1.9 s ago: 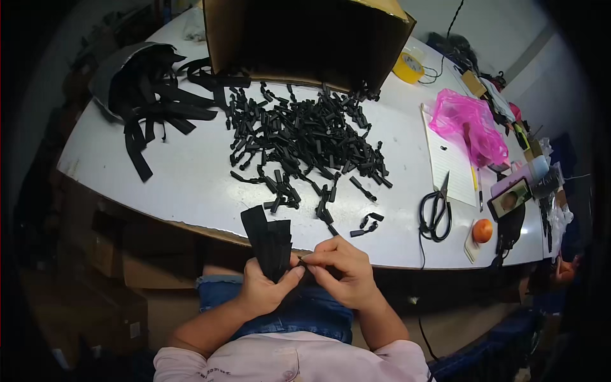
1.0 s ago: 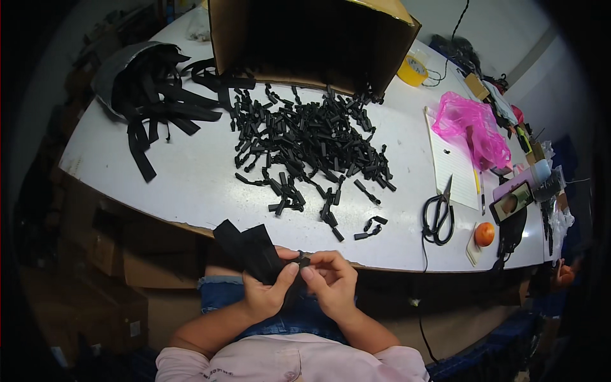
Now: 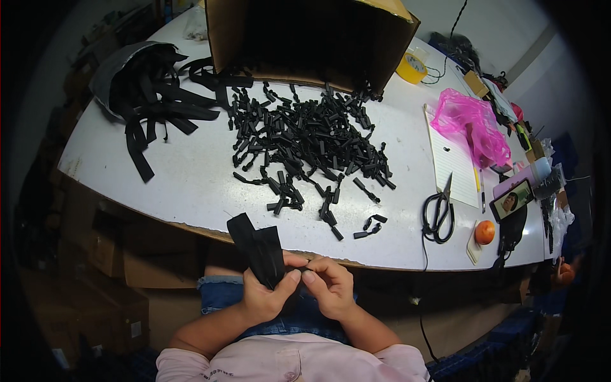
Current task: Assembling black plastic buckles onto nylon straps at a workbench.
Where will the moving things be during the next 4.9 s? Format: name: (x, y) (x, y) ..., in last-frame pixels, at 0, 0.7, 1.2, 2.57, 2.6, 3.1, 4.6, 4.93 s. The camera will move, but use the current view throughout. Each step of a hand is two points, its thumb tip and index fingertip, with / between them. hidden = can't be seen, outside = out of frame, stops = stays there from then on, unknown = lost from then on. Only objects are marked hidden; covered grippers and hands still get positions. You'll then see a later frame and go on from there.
bunch of black straps: (263, 254) (268, 250) (266, 244) (277, 253) (278, 253) (291, 322) (194, 283) (198, 273)
left hand: (297, 274)/(301, 263) (301, 275)/(304, 267) (289, 262)/(292, 259) (307, 277)/(305, 270) (306, 277)/(304, 269) (299, 310)/(310, 301) (210, 280)/(215, 276) (210, 268)/(218, 268)
right hand: (304, 276)/(304, 273) (308, 276)/(310, 270) (296, 289)/(302, 279) (313, 276)/(317, 272) (315, 278)/(318, 275) (307, 298)/(304, 302) (378, 245)/(379, 233) (374, 249)/(378, 236)

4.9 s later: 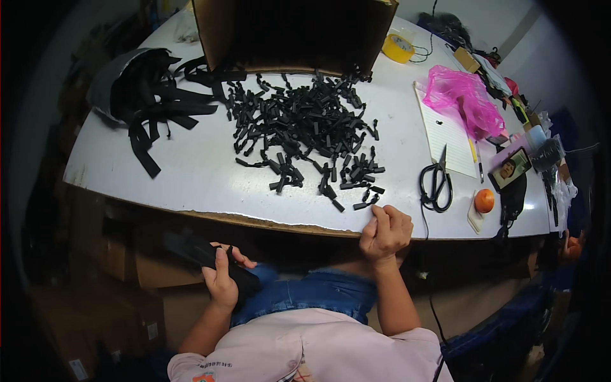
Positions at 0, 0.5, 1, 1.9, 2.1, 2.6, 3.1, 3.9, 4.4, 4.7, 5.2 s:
bunch of black straps: (208, 256) (230, 241) (282, 229) (270, 228) (272, 226) (280, 229) (286, 231) (266, 240) (273, 230) stops
black plastic zipper pull: (373, 190) (373, 190) (369, 190) (362, 191) (325, 214) (308, 226) (312, 232) (309, 238) (310, 247) stops
left hand: (219, 249)/(227, 249) (249, 243)/(256, 243) (302, 245)/(304, 248) (300, 243)/(301, 239) (303, 246)/(303, 241) (308, 248)/(306, 244) (311, 250)/(310, 247) (302, 247)/(300, 237) (304, 252)/(307, 244) (304, 249)/(304, 239) (305, 255)/(307, 243)
right hand: (375, 220)/(377, 207) (373, 218)/(378, 207) (363, 203)/(366, 199) (368, 205)/(367, 201) (338, 231)/(335, 225) (322, 245)/(316, 237) (324, 246)/(319, 239) (312, 248)/(312, 242) (317, 253)/(317, 254) (312, 251)/(311, 247) (311, 256)/(313, 251)

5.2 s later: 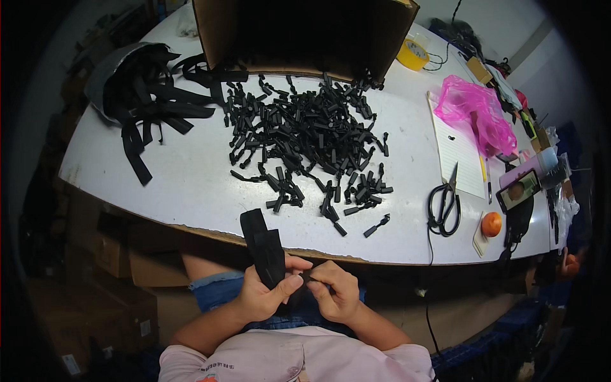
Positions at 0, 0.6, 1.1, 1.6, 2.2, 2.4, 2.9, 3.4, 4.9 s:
bunch of black straps: (266, 253) (268, 264) (283, 260) (276, 274) (273, 252) (287, 261) (264, 271) (271, 267) (273, 257)
black plastic zipper pull: (377, 227) (377, 227) (377, 227) (377, 227) (377, 227) (377, 227) (377, 227) (377, 227) (333, 251)
left hand: (301, 282)/(304, 269) (302, 285)/(300, 280) (303, 284)/(302, 279) (301, 286)/(301, 280) (293, 269)/(294, 272) (303, 288)/(302, 278) (301, 285)/(301, 278) (303, 283)/(304, 279) (306, 274)/(306, 267)
right hand: (308, 282)/(310, 278) (311, 286)/(313, 276) (309, 283)/(312, 275) (312, 284)/(315, 277) (302, 287)/(305, 270) (302, 280)/(303, 270) (310, 282)/(306, 278) (313, 283)/(311, 279) (341, 261)/(343, 255)

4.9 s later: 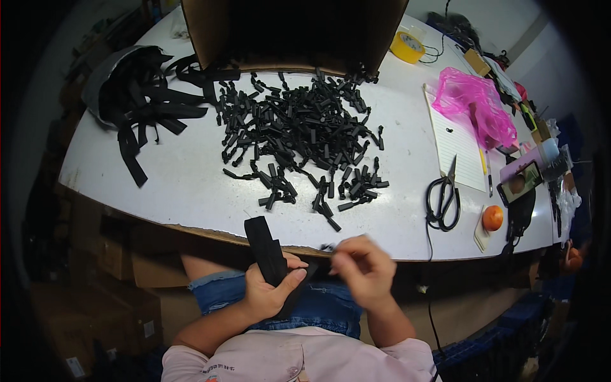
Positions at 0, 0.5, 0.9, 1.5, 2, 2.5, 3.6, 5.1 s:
black plastic zipper pull: (327, 248) (303, 247) (307, 253) (309, 256) (303, 254) hidden hidden hidden
black plastic zipper pull: (350, 205) (350, 205) (350, 205) (350, 205) (350, 205) (350, 205) (350, 205) (304, 246)
right hand: (337, 258)/(339, 251) (314, 278)/(306, 267) (308, 274)/(310, 265) (308, 277)/(309, 275) (306, 280)/(303, 276) (297, 287)/(306, 283) (305, 275)/(305, 275) (313, 272)/(314, 264)

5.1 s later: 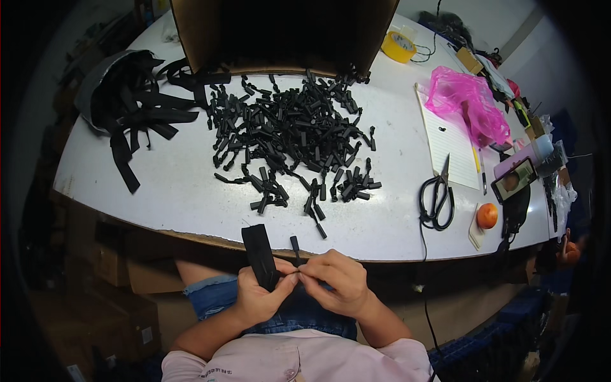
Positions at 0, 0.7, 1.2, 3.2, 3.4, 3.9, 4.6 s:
bunch of black straps: (262, 258) (252, 261) (256, 254) (265, 267) (264, 270) (247, 272) (99, 186)
left hand: (295, 276)/(294, 273) (292, 277)/(289, 262) (290, 280)/(295, 269) (294, 287)/(295, 281) (295, 288)/(295, 281) (281, 277)/(279, 275) (104, 170)/(107, 165)
right hand: (306, 275)/(306, 268) (299, 276)/(303, 267) (303, 277)/(304, 280) (303, 283)/(305, 276) (303, 285)/(303, 276) (290, 294)/(290, 286) (178, 186)/(179, 161)

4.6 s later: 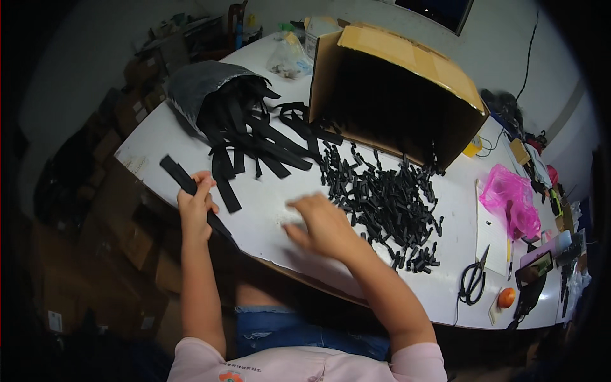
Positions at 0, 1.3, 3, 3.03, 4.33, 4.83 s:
bunch of black straps: (194, 191) (284, 191) (294, 194) (298, 192) (289, 203) (294, 205)
left hand: (207, 179)/(208, 175) (280, 155)/(288, 166) (304, 170)/(308, 173) (311, 172)/(315, 175) (284, 166)/(293, 167) (294, 172)/(302, 179)
right hand: (290, 226)/(295, 205) (304, 186)/(300, 175) (322, 121)/(315, 106) (326, 119)/(320, 104) (281, 193)/(284, 210) (297, 155)/(303, 166)

